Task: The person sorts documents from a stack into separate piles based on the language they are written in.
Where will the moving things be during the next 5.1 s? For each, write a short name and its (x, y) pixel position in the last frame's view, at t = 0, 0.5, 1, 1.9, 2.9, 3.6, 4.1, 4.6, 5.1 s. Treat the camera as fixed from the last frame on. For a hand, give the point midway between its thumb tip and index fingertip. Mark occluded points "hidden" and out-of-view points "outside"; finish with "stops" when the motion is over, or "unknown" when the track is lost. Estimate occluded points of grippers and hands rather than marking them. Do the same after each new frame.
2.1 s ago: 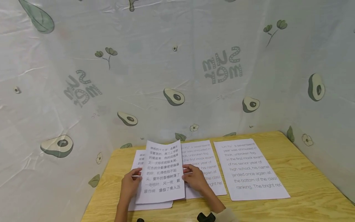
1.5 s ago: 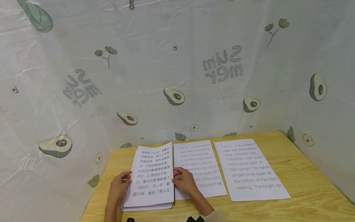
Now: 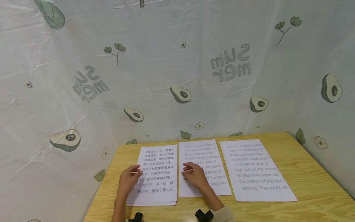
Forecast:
white sheet with English text: (202, 167) (202, 167) (202, 167) (202, 164) (203, 164) (204, 160) (207, 160) (223, 160) (241, 161)
left hand: (144, 169) (168, 167) (185, 164) (184, 167) (187, 164) (184, 163) (187, 163) (203, 161) (220, 161)
right hand: (186, 169) (201, 167) (221, 163) (225, 165) (224, 161) (227, 160) (230, 160) (246, 158) (266, 160)

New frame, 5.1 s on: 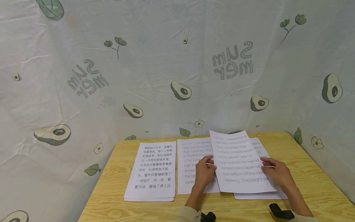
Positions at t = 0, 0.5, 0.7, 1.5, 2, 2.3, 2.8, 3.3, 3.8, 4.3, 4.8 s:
white sheet with English text: (240, 162) (250, 163) (252, 164) stops
white sheet with English text: (199, 165) (199, 165) (199, 165) (199, 165) (199, 165) (199, 165) (199, 165) (199, 165) (199, 165) (202, 158) (202, 158)
left hand: (218, 162) (228, 162) (230, 162) (231, 162) (212, 161) (197, 161) (182, 160) (180, 162) (181, 164) stops
right hand: (265, 162) (275, 164) (277, 164) (279, 164) (260, 159) (243, 157) (226, 159) (225, 162) (224, 163) (222, 165) (221, 163)

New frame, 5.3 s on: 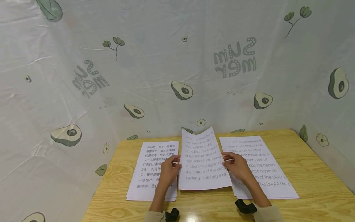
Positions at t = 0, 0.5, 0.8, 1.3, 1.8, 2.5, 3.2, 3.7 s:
white sheet with English text: (203, 160) (202, 157) (204, 157) (208, 158) (224, 159) (244, 162) (254, 163) (253, 165)
left hand: (184, 161) (183, 160) (184, 160) (189, 160) (204, 160) (223, 162) (233, 164) (233, 165)
right hand: (225, 158) (227, 157) (228, 157) (232, 157) (249, 159) (270, 160) (279, 160) (278, 161)

